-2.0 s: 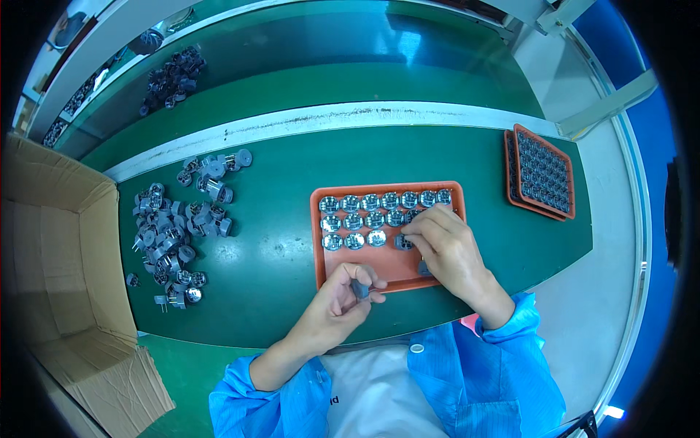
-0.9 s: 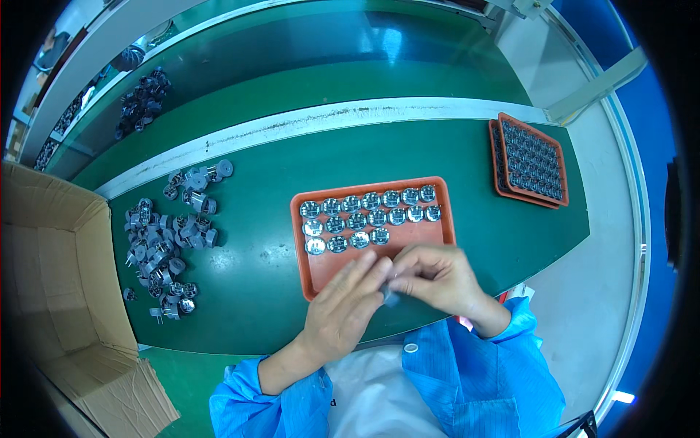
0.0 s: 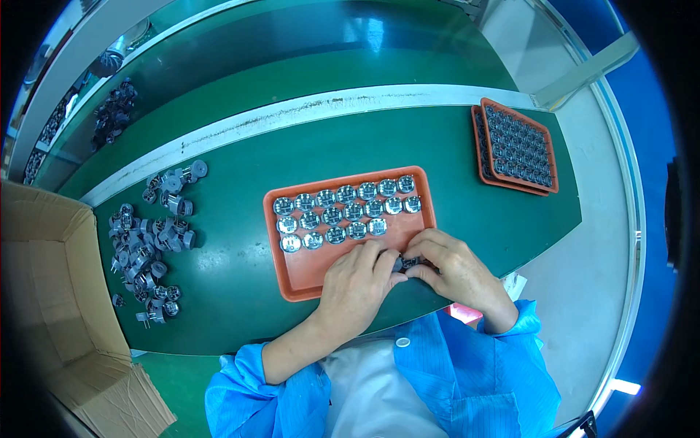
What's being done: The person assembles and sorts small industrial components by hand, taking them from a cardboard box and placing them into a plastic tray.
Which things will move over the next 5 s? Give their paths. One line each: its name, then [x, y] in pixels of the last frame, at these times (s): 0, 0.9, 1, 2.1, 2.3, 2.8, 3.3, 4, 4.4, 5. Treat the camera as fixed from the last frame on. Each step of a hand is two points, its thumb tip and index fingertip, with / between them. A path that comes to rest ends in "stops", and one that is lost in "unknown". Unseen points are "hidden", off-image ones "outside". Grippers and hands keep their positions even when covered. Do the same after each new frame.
round grey metal component: [409, 264] [396, 224] [371, 217] stops
round grey metal component: [396, 265] [363, 276] [363, 276] [415, 220] [406, 222] [406, 211] [407, 198] stops
handful of grey components: [157, 303] [157, 303] [157, 303] [157, 303] [157, 303] [143, 291] [148, 304] [202, 292] [224, 298] [207, 305]
left hand: [397, 277]/[393, 252] [371, 290]/[363, 263] [371, 290]/[363, 263] [197, 292]/[155, 289] [189, 295]/[140, 296] [163, 283]/[142, 283] [141, 299]/[144, 283] [235, 288]/[218, 267] [260, 296]/[239, 261] [245, 303]/[213, 264]
right hand: [412, 274]/[410, 259] [396, 247]/[396, 230] [394, 255]/[394, 236] [434, 214]/[437, 209] [422, 219]/[422, 216] [407, 235]/[406, 233] [373, 266]/[372, 259] [339, 300]/[331, 289] [344, 273]/[335, 263] [275, 279]/[251, 249]

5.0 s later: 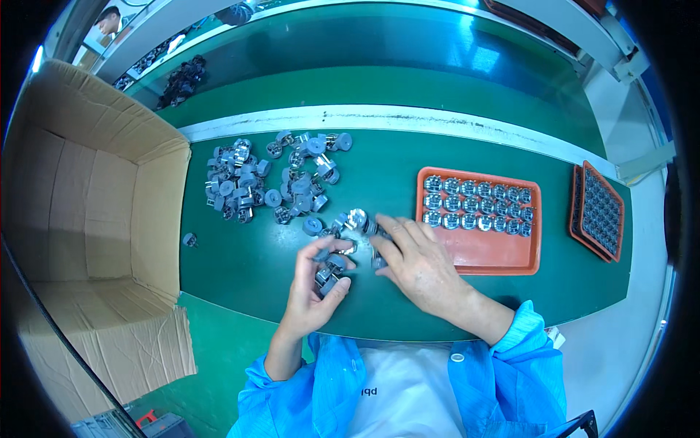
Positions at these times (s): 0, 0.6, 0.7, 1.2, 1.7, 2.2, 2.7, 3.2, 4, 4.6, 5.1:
handful of grey components: [330, 273] [392, 300] [403, 302] [387, 275] [411, 278] [409, 288] [405, 273] [396, 284] [407, 300] [429, 315] [407, 279]
left hand: [350, 281]/[331, 234] [394, 314]/[394, 248] [403, 313]/[408, 251] [383, 280]/[394, 248] [408, 293]/[415, 249] [413, 300]/[423, 270] [389, 280]/[400, 258] [405, 285]/[408, 268] [417, 292]/[419, 288] [438, 311]/[440, 316] [406, 280]/[419, 261]
right hand: [384, 267]/[376, 232] [401, 307]/[391, 285] [409, 306]/[401, 286] [443, 264]/[438, 248] [427, 278]/[428, 257] [425, 293]/[426, 275] [435, 268]/[437, 261] [427, 280]/[427, 273] [424, 298]/[426, 280] [448, 294]/[448, 286] [460, 238]/[465, 237]

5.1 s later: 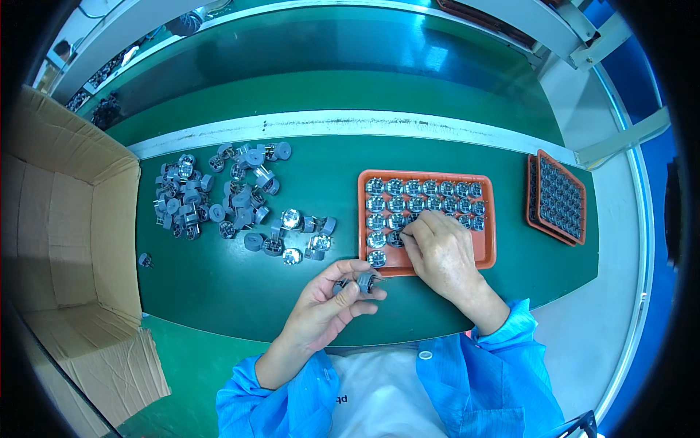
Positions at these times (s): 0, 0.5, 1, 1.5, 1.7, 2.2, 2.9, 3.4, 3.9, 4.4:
handful of grey components: [355, 285] [372, 295] [405, 261] [398, 257] [398, 257] [398, 257] hidden hidden hidden hidden
handful of grey components: [305, 235] [305, 235] [305, 235] [306, 226] [301, 233] [276, 230] [373, 313] [371, 300] [390, 295] [388, 299]
left hand: [355, 286]/[368, 265] [357, 281]/[378, 278] [352, 282]/[346, 259] [330, 251]/[332, 232] [319, 251]/[322, 235] [279, 225]/[288, 210] [377, 301]/[387, 291] [358, 276]/[385, 268] [385, 300]/[386, 276] [381, 303]/[394, 280]
right hand: [409, 238]/[414, 236] [384, 309]/[383, 291] [412, 260]/[413, 255] [402, 265]/[414, 257] [402, 279]/[420, 272] [401, 276]/[411, 268] [398, 311]/[396, 301] [423, 241]/[430, 238] [401, 289]/[406, 278] [426, 254]/[431, 250]

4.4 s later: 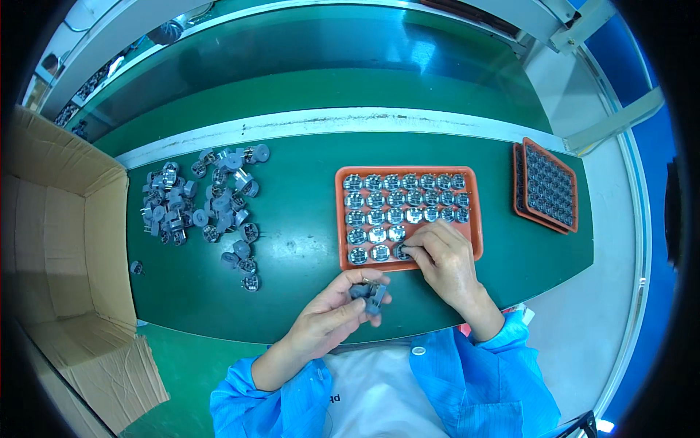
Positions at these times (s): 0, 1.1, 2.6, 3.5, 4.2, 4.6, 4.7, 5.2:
handful of grey components: [242, 263] [242, 263] [242, 263] [242, 263] [242, 263] [248, 254] [250, 262] [301, 306]
left hand: [363, 300]/[376, 276] [359, 298]/[365, 270] [382, 300]/[362, 249] [361, 285]/[360, 267] [289, 283]/[246, 266] [269, 261]/[244, 239] [262, 261]/[247, 242] [301, 301]/[309, 285]
right hand: [410, 249]/[415, 244] [423, 231]/[424, 222] [417, 257]/[419, 243] [435, 234]/[442, 225] [422, 274]/[436, 256] [418, 269]/[428, 259] [417, 269]/[427, 259] [406, 269]/[415, 258]

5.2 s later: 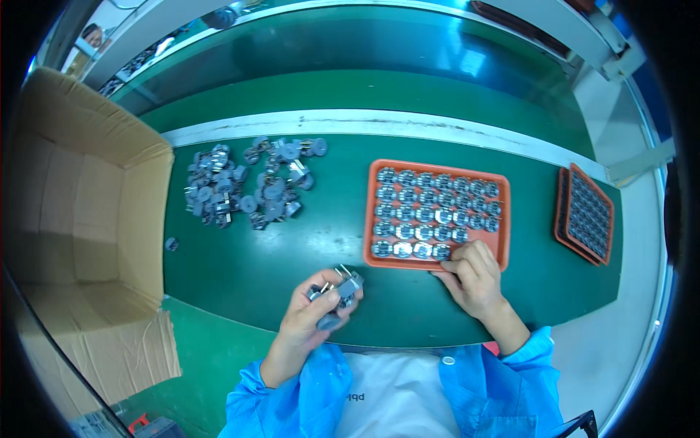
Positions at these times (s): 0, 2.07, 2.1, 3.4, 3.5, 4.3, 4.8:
handful of grey components: [335, 296] [424, 303] [425, 303] [413, 330] [415, 327] [439, 309] [426, 308]
left hand: [334, 291]/[344, 277] [436, 315]/[435, 283] [436, 316]/[435, 283] [421, 287]/[435, 324] [427, 291]/[437, 325] [432, 321]/[438, 298] [423, 317]/[428, 288]
right hand: [438, 274]/[448, 264] [438, 310]/[444, 297] [439, 309]/[444, 297] [439, 324]/[429, 312] [441, 321]/[436, 313] [448, 314]/[449, 292] [471, 274]/[478, 269]

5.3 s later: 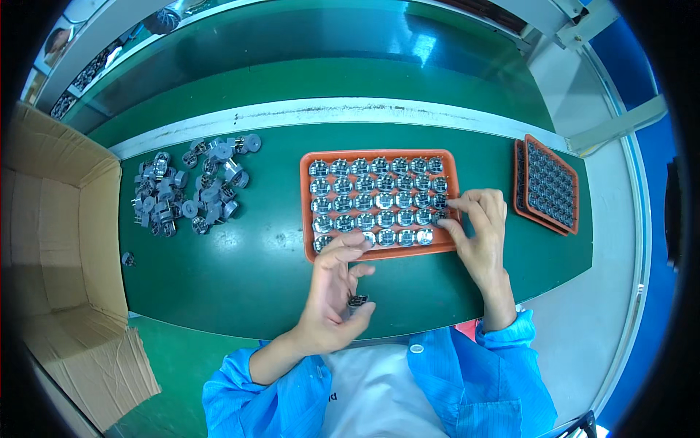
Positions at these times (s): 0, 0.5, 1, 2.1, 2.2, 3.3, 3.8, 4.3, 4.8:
orange plastic tray of components: [381, 204] [381, 204] [381, 204] [379, 193] [382, 191] [538, 172] [542, 173] [553, 179] [553, 179]
handful of grey components: [358, 301] [377, 322] [436, 237] hidden hidden hidden hidden hidden hidden
cluster of grey components: [217, 181] [217, 181] [217, 181] [217, 181] [217, 181] [217, 181] [217, 181] [217, 181] [219, 208]
left hand: [371, 305]/[358, 251] [380, 319]/[365, 276] [297, 225]/[289, 195] [299, 202]/[290, 194] [300, 201]/[292, 194] [515, 156]/[511, 147] [434, 217]/[448, 161] [254, 237]/[214, 219] [240, 230]/[198, 198]
right hand: [445, 221]/[451, 210] [379, 311]/[384, 302] [439, 233]/[446, 229] [446, 187]/[454, 190] [447, 187]/[455, 189] [571, 189]/[568, 193] [574, 185]/[575, 182] [279, 167]/[238, 123] [252, 214]/[217, 181]

